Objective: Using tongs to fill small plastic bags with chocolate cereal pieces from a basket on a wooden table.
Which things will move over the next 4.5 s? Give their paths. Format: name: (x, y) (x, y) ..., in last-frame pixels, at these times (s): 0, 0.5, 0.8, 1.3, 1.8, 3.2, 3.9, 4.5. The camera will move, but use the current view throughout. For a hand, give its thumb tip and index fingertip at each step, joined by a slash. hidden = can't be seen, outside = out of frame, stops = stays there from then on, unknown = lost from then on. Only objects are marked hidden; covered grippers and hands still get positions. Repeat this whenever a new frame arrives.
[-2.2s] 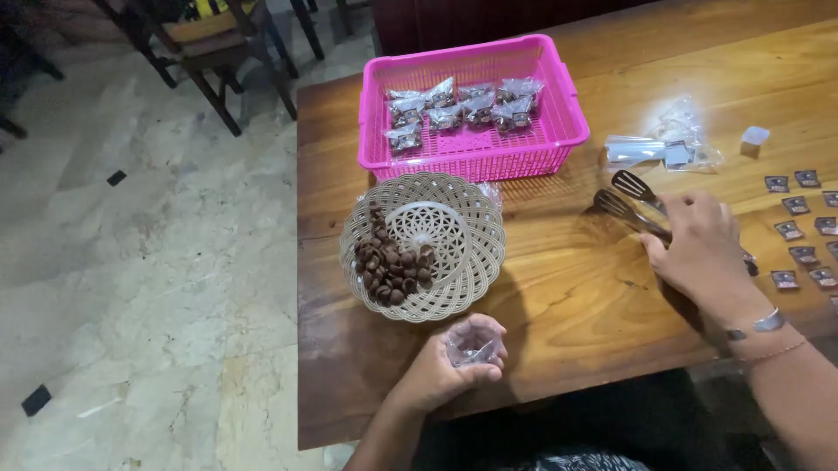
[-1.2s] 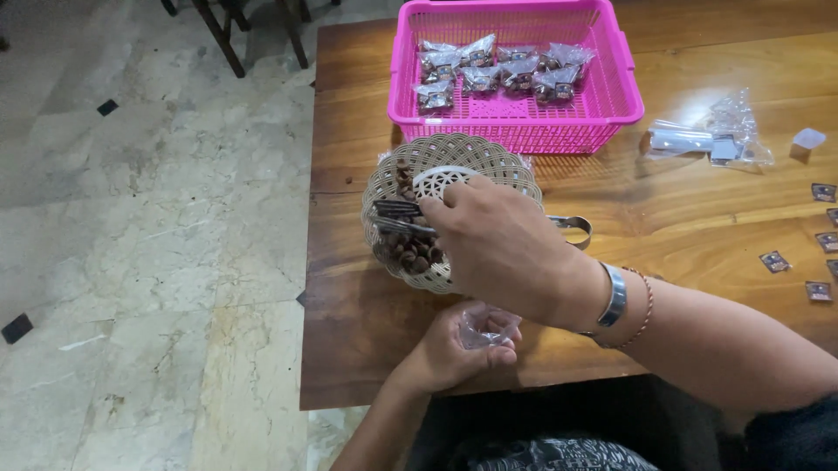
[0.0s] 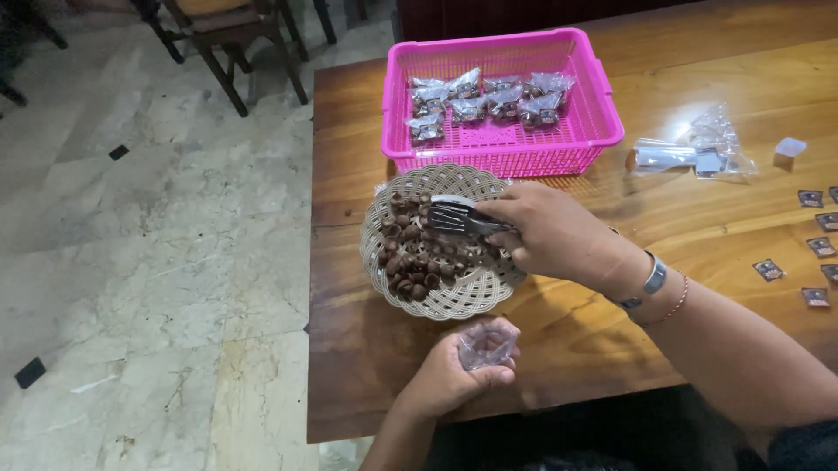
metal slotted tongs: (504, 226) (518, 222) (544, 231) (570, 304) (579, 237) (576, 317) (571, 252) (575, 303)
left hand: (513, 376)/(514, 337) (507, 365)/(504, 326) (506, 360)/(502, 326) (510, 365)/(503, 340) stops
right hand: (501, 241)/(476, 205) (513, 240)/(491, 209) (533, 253)/(503, 218) (564, 322)/(528, 304) (559, 262)/(536, 212) (562, 342)/(525, 291) (554, 271)/(528, 231) (556, 324)/(521, 275)

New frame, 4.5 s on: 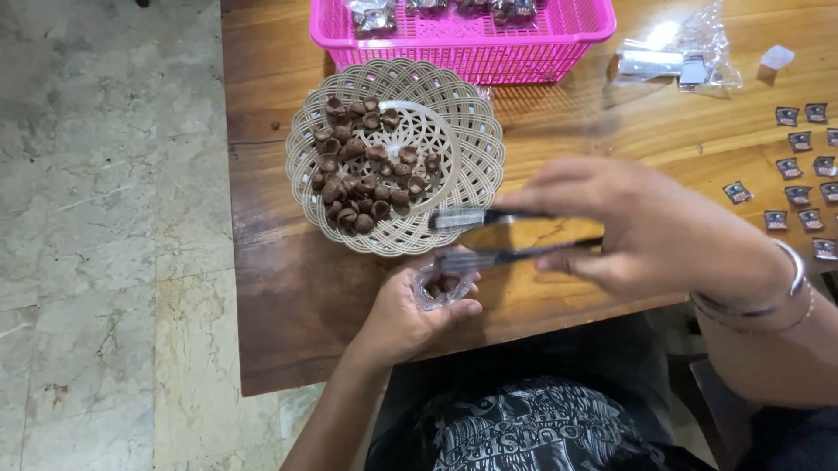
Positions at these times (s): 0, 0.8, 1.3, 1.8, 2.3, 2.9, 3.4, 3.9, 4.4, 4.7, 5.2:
metal slotted tongs: (557, 235) (524, 176) (546, 235) (493, 152) (518, 157) (489, 180) (474, 180) (538, 219) (542, 166) (549, 197) (500, 153)
right hand: (533, 260)/(492, 202) (499, 203)/(476, 156) (531, 274)/(485, 207) (480, 180)/(443, 128) (503, 185)/(475, 129) (484, 199)/(435, 157) (465, 193)/(427, 170) (523, 248)/(475, 212) (529, 196)/(498, 142) (529, 218)/(495, 194) (480, 190)/(456, 117)

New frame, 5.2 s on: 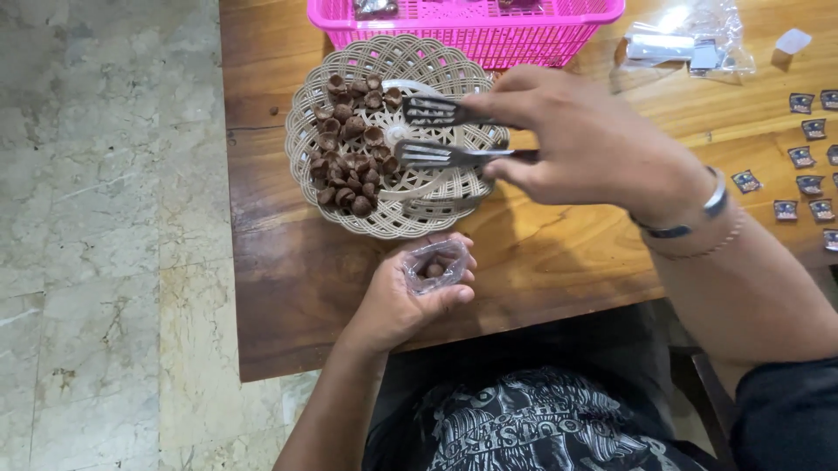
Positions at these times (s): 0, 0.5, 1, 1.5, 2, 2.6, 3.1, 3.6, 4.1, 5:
metal slotted tongs: (504, 137) (506, 161) (530, 208) (462, 68) (456, 96) (529, 180) (545, 202) (460, 118) (504, 139) (491, 159)
right hand: (483, 175)/(459, 101) (487, 192)/(460, 144) (519, 250)/(467, 181) (449, 98)/(435, 41) (445, 125)/(426, 74) (515, 214)/(471, 174) (531, 242)/(486, 168) (446, 147)/(414, 93) (483, 176)/(453, 129) (482, 187)/(443, 139)

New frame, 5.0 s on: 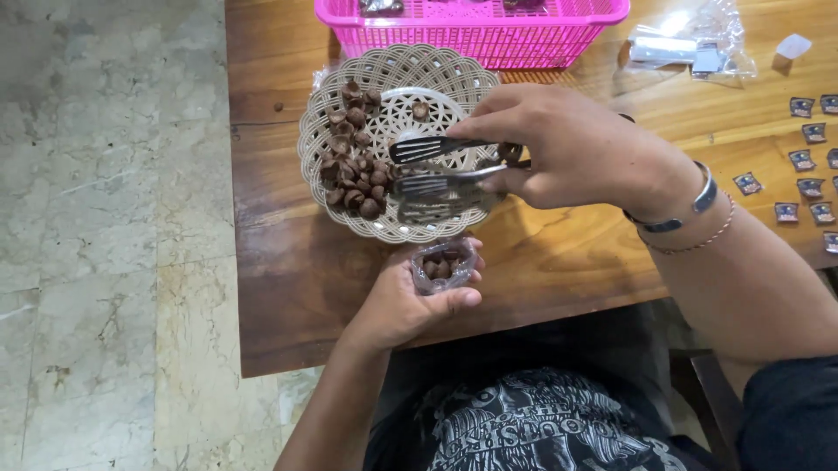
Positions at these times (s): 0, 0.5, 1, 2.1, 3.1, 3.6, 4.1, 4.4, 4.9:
metal slotted tongs: (498, 157) (527, 180) (509, 149) (517, 93) (663, 164) (775, 49) hidden hidden hidden
small clear plastic bag: (441, 267) (440, 263) (441, 265) (445, 267) (469, 266) (625, 180) outside outside outside
left hand: (478, 297)/(475, 247) (479, 296)/(476, 248) (479, 295)/(475, 252) (479, 300)/(480, 249) (495, 296)/(509, 252) (646, 184)/(641, 161) outside outside (530, 57)/outside
right hand: (488, 185)/(449, 137) (507, 211)/(472, 178) (491, 185)/(452, 125) (494, 122)/(473, 67) (635, 178)/(649, 120) (692, 190)/(677, 116) outside outside/(581, 12) outside

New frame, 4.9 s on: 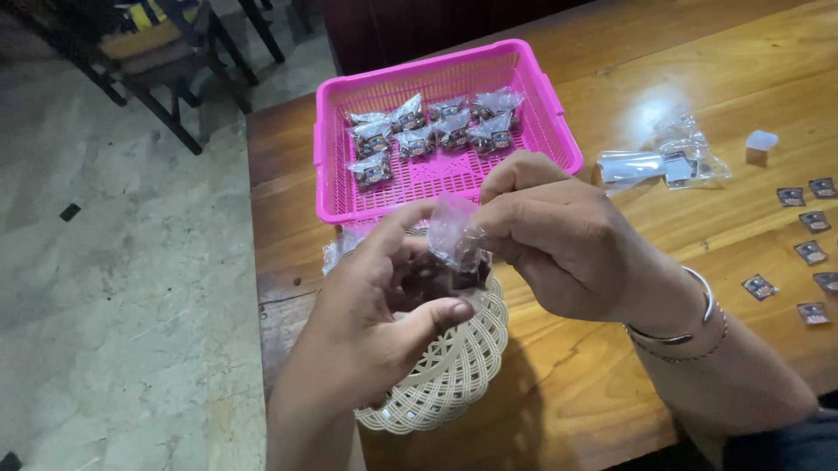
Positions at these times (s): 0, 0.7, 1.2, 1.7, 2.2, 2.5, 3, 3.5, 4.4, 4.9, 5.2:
small clear plastic bag: (452, 255) (458, 252) (457, 249) (460, 249) (454, 254) (463, 268) (462, 273) (459, 277) (543, 323) (585, 446) outside
left hand: (472, 311)/(455, 210) (487, 283)/(479, 227) (472, 269)/(476, 224) (468, 263)/(472, 212) (495, 280)/(472, 216) (494, 299)/(486, 255) (519, 298)/(490, 288) (515, 296)/(500, 269) (556, 359)/(567, 375) outside outside
right hand: (491, 223)/(469, 242) (478, 265)/(461, 250) (472, 251)/(474, 260) (480, 246)/(460, 242) (477, 248)/(452, 241) (490, 236)/(465, 247) (494, 239)/(463, 254) (478, 263)/(466, 255) (525, 369)/(566, 332) outside/(580, 453) outside

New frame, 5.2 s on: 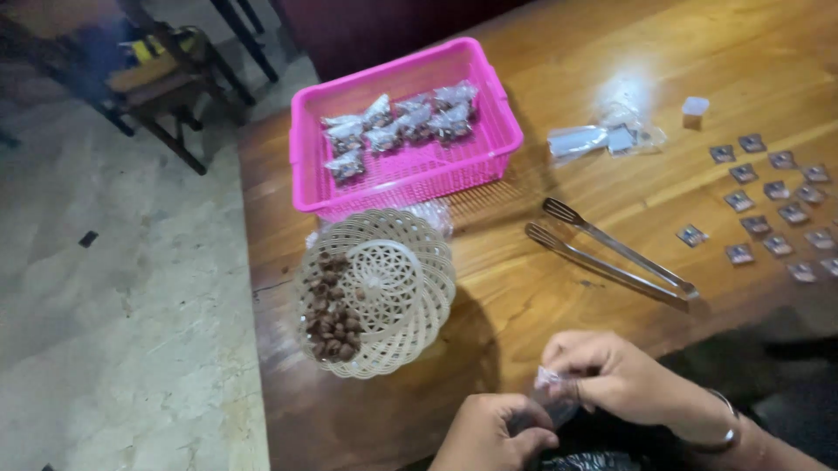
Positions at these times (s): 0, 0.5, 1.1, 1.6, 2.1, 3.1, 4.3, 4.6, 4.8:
small clear plastic bag: (551, 399) (542, 391) (541, 380) (546, 356) (546, 319) (531, 336) (533, 326) stops
left hand: (556, 439)/(548, 434) (561, 433)/(554, 428) (553, 429)/(539, 421) (532, 374)/(531, 384) (533, 302)/(532, 290) (541, 416)/(522, 383) (499, 388)/(520, 345) (513, 392)/(513, 343) (507, 372)/(512, 342)
right hand: (549, 391)/(552, 401) (537, 312)/(540, 316) (529, 312)/(540, 317) (527, 300)/(535, 292) (561, 334)/(552, 326) (555, 376)/(537, 376) (528, 339)/(534, 346) (548, 337)/(540, 345) (536, 356)/(533, 357)

